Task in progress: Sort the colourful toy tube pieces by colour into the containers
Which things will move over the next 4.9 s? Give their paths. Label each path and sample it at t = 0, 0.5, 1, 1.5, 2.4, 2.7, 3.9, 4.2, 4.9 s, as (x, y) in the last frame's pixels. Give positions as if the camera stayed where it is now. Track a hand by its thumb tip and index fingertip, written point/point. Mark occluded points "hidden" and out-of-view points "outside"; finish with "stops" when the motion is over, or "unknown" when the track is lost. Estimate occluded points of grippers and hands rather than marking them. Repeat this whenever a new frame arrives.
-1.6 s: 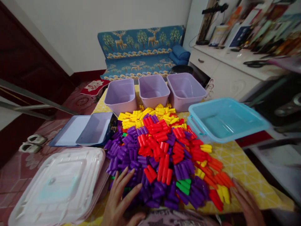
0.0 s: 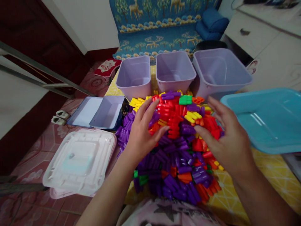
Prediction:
pile of colourful toy tube pieces: (172, 144) (172, 144) (174, 140) (174, 131) (175, 137) (174, 137) (168, 135) (170, 144) (175, 141)
left hand: (167, 127)/(160, 103) (152, 184)/(152, 162) (168, 158)/(167, 133) (172, 110)/(162, 81) (150, 140)/(136, 122) (157, 135)/(143, 119) (170, 125)/(164, 90) (165, 120)/(159, 87) (152, 164)/(149, 133)
right hand: (197, 126)/(209, 102) (208, 197)/(217, 174) (185, 156)/(200, 132) (178, 108)/(197, 77) (198, 156)/(213, 138) (192, 141)/(197, 126) (178, 103)/(177, 88) (176, 107)/(180, 77) (199, 163)/(205, 143)

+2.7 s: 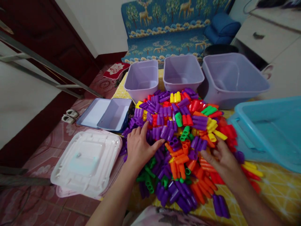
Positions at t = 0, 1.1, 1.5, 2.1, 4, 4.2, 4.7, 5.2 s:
pile of colourful toy tube pieces: (181, 143) (177, 142) (178, 152) (182, 147) (177, 147) (177, 151) (179, 150) (179, 148)
left hand: (163, 140)/(149, 123) (179, 132)/(174, 96) (174, 126)/(169, 92) (157, 170)/(155, 137) (170, 124)/(165, 104) (164, 128)/(159, 106) (168, 124)/(159, 110) (170, 125)/(164, 112)
right hand: (201, 150)/(206, 133) (189, 111)/(188, 94) (188, 115)/(192, 84) (208, 174)/(214, 152) (175, 114)/(174, 102) (191, 128)/(194, 108) (183, 130)/(193, 115) (182, 126)/(185, 116)

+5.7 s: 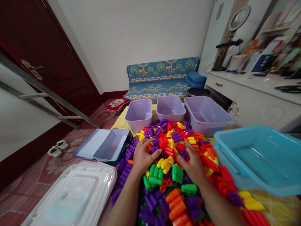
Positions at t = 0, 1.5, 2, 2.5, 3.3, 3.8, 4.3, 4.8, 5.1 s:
pile of colourful toy tube pieces: (172, 173) (171, 182) (173, 175) (172, 167) (170, 169) stops
green toy tube piece: hidden hidden hidden hidden (165, 142) (174, 144) (233, 137) hidden hidden
left hand: (160, 149)/(155, 140) (160, 149)/(161, 136) (157, 215)/(147, 168) (166, 185)/(154, 154) (164, 155)/(162, 137) (168, 165)/(172, 147) (167, 162)/(171, 148) (165, 158)/(167, 151) (163, 154)/(154, 135)
right hand: (176, 153)/(177, 144) (179, 153)/(178, 136) (206, 198)/(205, 182) unknown

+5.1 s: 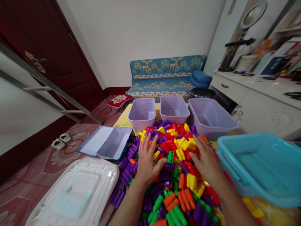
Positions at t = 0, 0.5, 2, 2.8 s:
yellow toy tube piece: (192, 142) (189, 151) (203, 118) (203, 118)
left hand: (165, 157)/(157, 137) (153, 155)/(159, 143) (162, 156)/(161, 155) (155, 146)/(156, 148)
right hand: (192, 150)/(193, 136) (191, 147)/(190, 144) (177, 145)/(176, 139) (177, 152)/(177, 146)

